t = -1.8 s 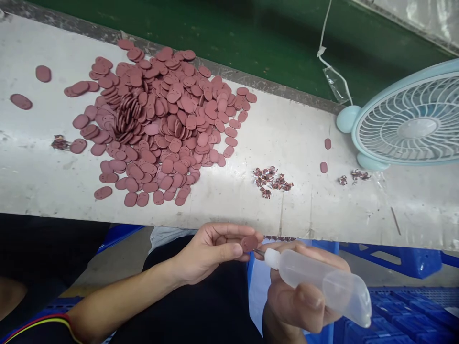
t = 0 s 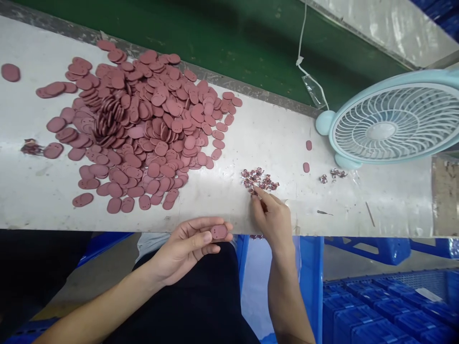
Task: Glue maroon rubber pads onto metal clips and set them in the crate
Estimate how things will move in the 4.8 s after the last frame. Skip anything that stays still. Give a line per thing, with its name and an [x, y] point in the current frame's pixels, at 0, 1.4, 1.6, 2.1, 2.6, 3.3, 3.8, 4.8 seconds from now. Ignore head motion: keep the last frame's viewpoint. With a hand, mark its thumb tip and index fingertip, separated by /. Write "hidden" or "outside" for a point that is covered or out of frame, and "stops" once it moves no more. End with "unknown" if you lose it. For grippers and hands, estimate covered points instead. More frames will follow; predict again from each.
maroon oval rubber pad: [219, 231] [228, 233] [230, 232] [279, 240] [304, 254] [292, 242] stops
small metal clip: [254, 192] [234, 230] [236, 229] [287, 242] [305, 255] [293, 243] [297, 242] [294, 239]
maroon oval rubber pad: hidden hidden hidden hidden hidden [211, 200] [212, 199] [208, 211]
left hand: [214, 233]/[223, 221] [226, 242]/[224, 243] [230, 239]/[227, 242] [219, 194]/[217, 168] [209, 210]/[231, 192] [224, 204]/[225, 194] [222, 203]/[219, 197] [204, 209]/[221, 206]
right hand: [258, 199]/[253, 189] [231, 235]/[235, 232] [234, 235]/[238, 232] [292, 241]/[290, 239] [309, 252]/[306, 253] [288, 237]/[290, 237] [295, 236]/[297, 237] [289, 235]/[292, 235]

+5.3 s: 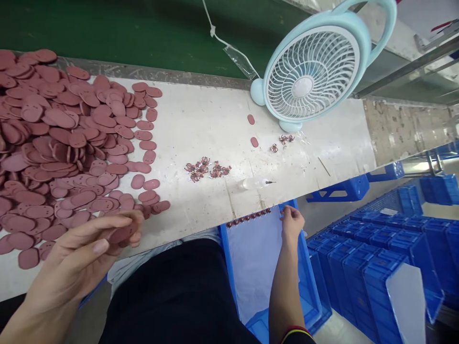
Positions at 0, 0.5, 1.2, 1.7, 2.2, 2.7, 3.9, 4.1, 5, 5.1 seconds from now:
translucent glue bottle: [253, 183] [253, 183] [252, 168] [281, 180] [227, 215] [224, 253] [212, 266] [212, 265] [256, 176] [256, 176]
maroon oval rubber pad: [120, 234] [173, 239] [148, 238] [149, 239] [147, 246] [159, 255] [161, 254] [160, 253] [134, 240] [133, 241]
left hand: [115, 232]/[125, 222] [167, 244]/[174, 227] [138, 238]/[147, 228] [145, 244]/[151, 229] [148, 244]/[150, 229] [165, 266]/[157, 244] [166, 266]/[165, 242] [164, 266]/[163, 242] [122, 240]/[133, 227] [120, 238]/[132, 226]
right hand: [288, 203]/[283, 205] [267, 185]/[249, 169] [253, 174]/[249, 159] [268, 183]/[271, 172] [230, 212]/[205, 212] [195, 267]/[194, 232] [183, 276]/[182, 241] [175, 283]/[180, 244] [228, 183]/[226, 170] [215, 183]/[210, 170]

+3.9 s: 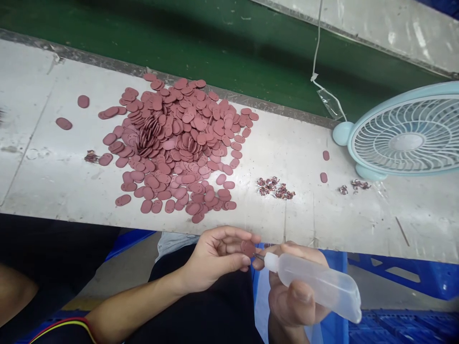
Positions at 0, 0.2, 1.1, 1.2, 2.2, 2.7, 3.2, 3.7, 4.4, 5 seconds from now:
translucent glue bottle: [316, 282] [313, 281] [321, 212] stops
maroon oval rubber pad: [248, 248] [248, 247] [225, 227] [225, 227] [237, 233] [248, 246] [249, 244] [257, 241] [347, 277] [316, 256]
small metal clip: hidden hidden hidden hidden [291, 219] [255, 243] [256, 241] [265, 239] [349, 279] [317, 257]
maroon oval rubber pad: hidden hidden hidden hidden hidden hidden hidden hidden [234, 206] [242, 225]
left hand: [252, 260]/[251, 239] [252, 260]/[251, 239] [219, 223]/[224, 216] [219, 221]/[224, 215] [233, 235]/[235, 223] [243, 255]/[245, 238] [245, 251]/[245, 253] [251, 247]/[252, 248] [235, 211]/[239, 206] [239, 229]/[245, 223]
right hand: [302, 277]/[291, 247] [291, 280]/[286, 249] [300, 209]/[301, 197] [282, 203]/[280, 191] [289, 222]/[288, 214] [254, 252]/[255, 243] [256, 251]/[254, 243] [261, 247]/[261, 240] [351, 273]/[347, 275] [315, 252]/[317, 252]

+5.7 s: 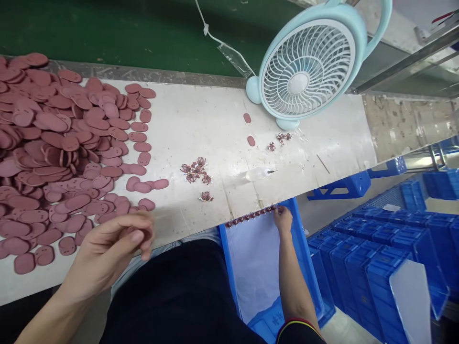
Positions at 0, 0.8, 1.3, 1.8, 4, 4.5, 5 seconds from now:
translucent glue bottle: [255, 175] [255, 175] [255, 175] [255, 175] [229, 259] [255, 179] [254, 179]
maroon oval rubber pad: [132, 235] [153, 245] [165, 252] [158, 238] [162, 252] [153, 244] [149, 240]
left hand: [139, 231]/[145, 225] [158, 247]/[171, 225] [150, 259]/[170, 228] [151, 238]/[162, 229] [155, 257]/[165, 240] [147, 248]/[154, 234] [142, 241]/[151, 229]
right hand: [278, 203]/[280, 202] [188, 253]/[179, 241] [172, 246]/[164, 254] [264, 177]/[240, 165] [203, 272]/[200, 232] [267, 176]/[256, 171] [201, 205]/[196, 199]

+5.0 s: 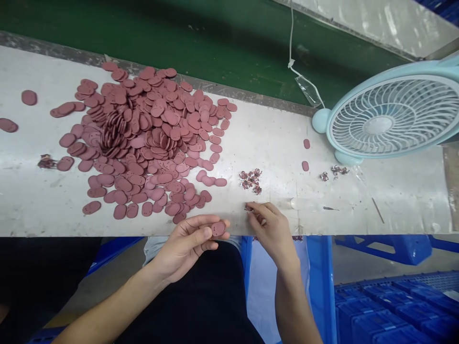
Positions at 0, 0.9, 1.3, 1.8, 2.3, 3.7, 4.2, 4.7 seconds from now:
maroon oval rubber pad: [217, 228] [224, 233] [225, 236] [227, 235] [246, 236] [247, 247] [247, 248] [279, 250]
small metal clip: [250, 207] [238, 239] [232, 234] [233, 232] [252, 230] [249, 249] [249, 249] [279, 250]
left hand: [214, 227]/[218, 219] [220, 242]/[221, 229] [222, 245]/[218, 238] [223, 241]/[223, 243] [229, 241]/[230, 229] unknown
right hand: [251, 212]/[245, 205] [239, 246]/[240, 237] [231, 242]/[232, 234] [231, 240]/[234, 233] [254, 236]/[257, 230] [246, 245]/[245, 245] [246, 244]/[245, 245] [311, 257]/[291, 255]

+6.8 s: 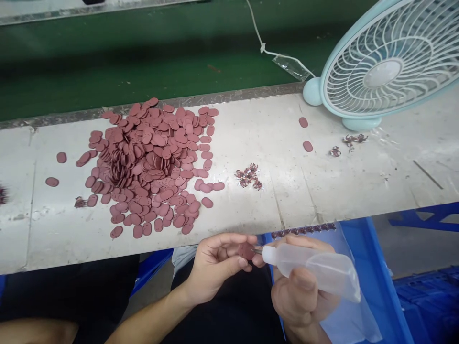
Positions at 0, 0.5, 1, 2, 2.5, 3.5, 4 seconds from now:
maroon oval rubber pad: [246, 251] [246, 250] [247, 250] [214, 236] [214, 232] [229, 238] [240, 245]
small metal clip: hidden hidden hidden hidden [260, 202] [265, 232] [248, 243]
left hand: [247, 261]/[248, 239] [247, 261]/[246, 238] [247, 261]/[246, 237] [209, 236]/[213, 226] [209, 234]/[212, 224] [226, 244]/[227, 235] [237, 254]/[234, 245]

